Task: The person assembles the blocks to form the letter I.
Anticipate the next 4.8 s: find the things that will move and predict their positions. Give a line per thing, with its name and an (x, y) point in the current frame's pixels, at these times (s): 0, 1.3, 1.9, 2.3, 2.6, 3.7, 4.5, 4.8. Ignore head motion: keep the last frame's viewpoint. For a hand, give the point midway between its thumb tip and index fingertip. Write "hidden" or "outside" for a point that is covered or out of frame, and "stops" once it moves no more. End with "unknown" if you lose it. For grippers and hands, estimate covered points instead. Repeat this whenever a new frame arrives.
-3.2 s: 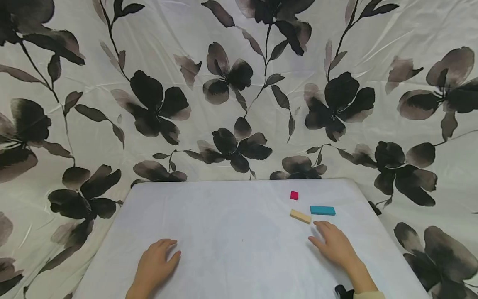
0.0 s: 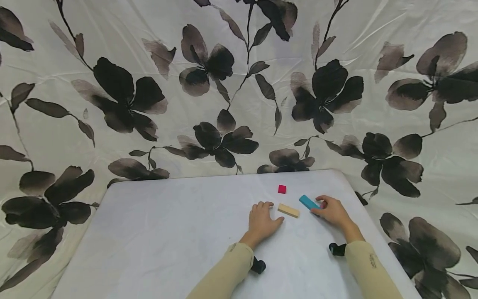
blue rectangular block: (309, 203) (307, 208) (304, 216) (302, 216) (301, 217) (302, 217) (302, 217) (298, 215)
plain wooden rectangular block: (288, 210) (290, 211) (292, 214) (290, 215) (290, 216) (287, 217) (284, 217) (283, 220)
left hand: (271, 210) (280, 210) (285, 214) (283, 214) (282, 215) (281, 215) (278, 216) (277, 218)
right hand: (305, 204) (299, 208) (295, 215) (294, 214) stops

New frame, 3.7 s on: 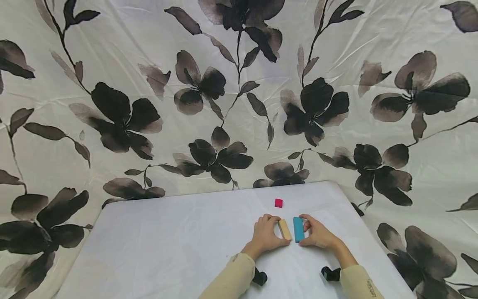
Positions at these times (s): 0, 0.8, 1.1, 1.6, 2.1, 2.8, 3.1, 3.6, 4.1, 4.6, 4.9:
blue rectangular block: (299, 229) (299, 229) (295, 227) (287, 226) (279, 225) (270, 222) (266, 222) (265, 226) (262, 229) (254, 225) (251, 224)
plain wooden rectangular block: (285, 230) (282, 230) (280, 232) (274, 237) (268, 241) (257, 242) (255, 243) (254, 249) (250, 254) (245, 256) (241, 255)
left hand: (278, 228) (275, 229) (274, 231) (267, 235) (261, 239) (252, 240) (249, 242) (248, 247) (244, 251) (239, 253) (236, 253)
right hand: (291, 228) (291, 228) (288, 226) (280, 225) (272, 224) (262, 222) (259, 222) (257, 226) (255, 228) (247, 225) (244, 225)

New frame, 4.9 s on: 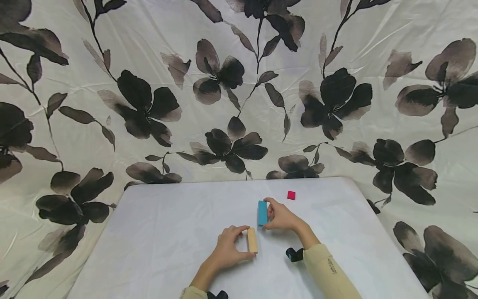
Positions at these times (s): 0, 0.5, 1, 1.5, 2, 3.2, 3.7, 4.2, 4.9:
blue rectangular block: (262, 213) (257, 213) (252, 216) (249, 218) (246, 219) stops
plain wooden rectangular block: (252, 241) (246, 238) (247, 244) stops
left hand: (247, 238) (240, 236) (241, 242) (240, 243) stops
right hand: (255, 213) (249, 212) (246, 214) (242, 217) stops

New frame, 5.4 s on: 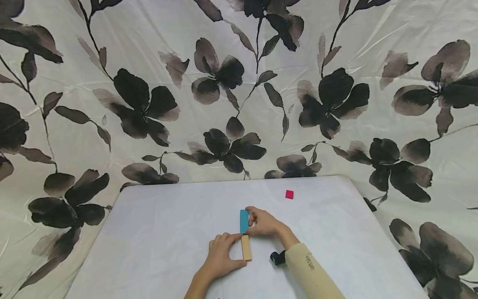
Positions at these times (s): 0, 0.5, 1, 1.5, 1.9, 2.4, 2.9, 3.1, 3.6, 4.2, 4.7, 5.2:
left hand: (239, 246) (240, 246) (240, 246) (239, 246) (240, 246) (239, 246) (240, 245) (240, 245) (240, 246) (236, 242) (231, 239) (233, 234)
right hand: (238, 219) (238, 220) (239, 219) (238, 220) (239, 220) (239, 219) (238, 220) (238, 219) (238, 220) (238, 218) (240, 215) (256, 204)

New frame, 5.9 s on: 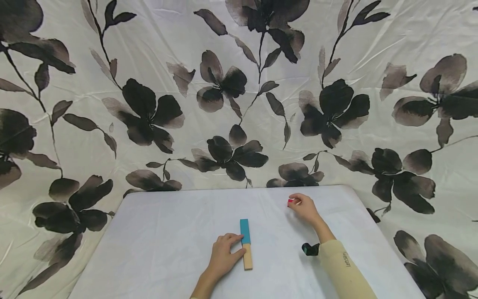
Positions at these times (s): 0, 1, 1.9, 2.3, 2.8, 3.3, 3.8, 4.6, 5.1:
small red cube: (291, 203) (292, 203) (290, 205) (289, 204) (285, 205) (280, 204) (274, 205) (266, 204) (257, 205)
right hand: (282, 200) (287, 204) (286, 205) (286, 206) (281, 204) (276, 203) (270, 205) (260, 203) (253, 204)

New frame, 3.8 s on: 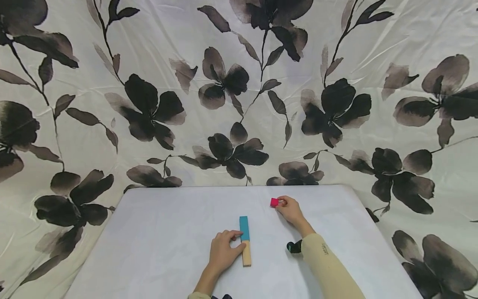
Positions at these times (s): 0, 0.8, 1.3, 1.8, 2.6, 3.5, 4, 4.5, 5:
small red cube: (274, 203) (265, 202) (257, 203) (252, 205) (245, 207) stops
right hand: (270, 203) (260, 201) (253, 202) (248, 203) (241, 205) stops

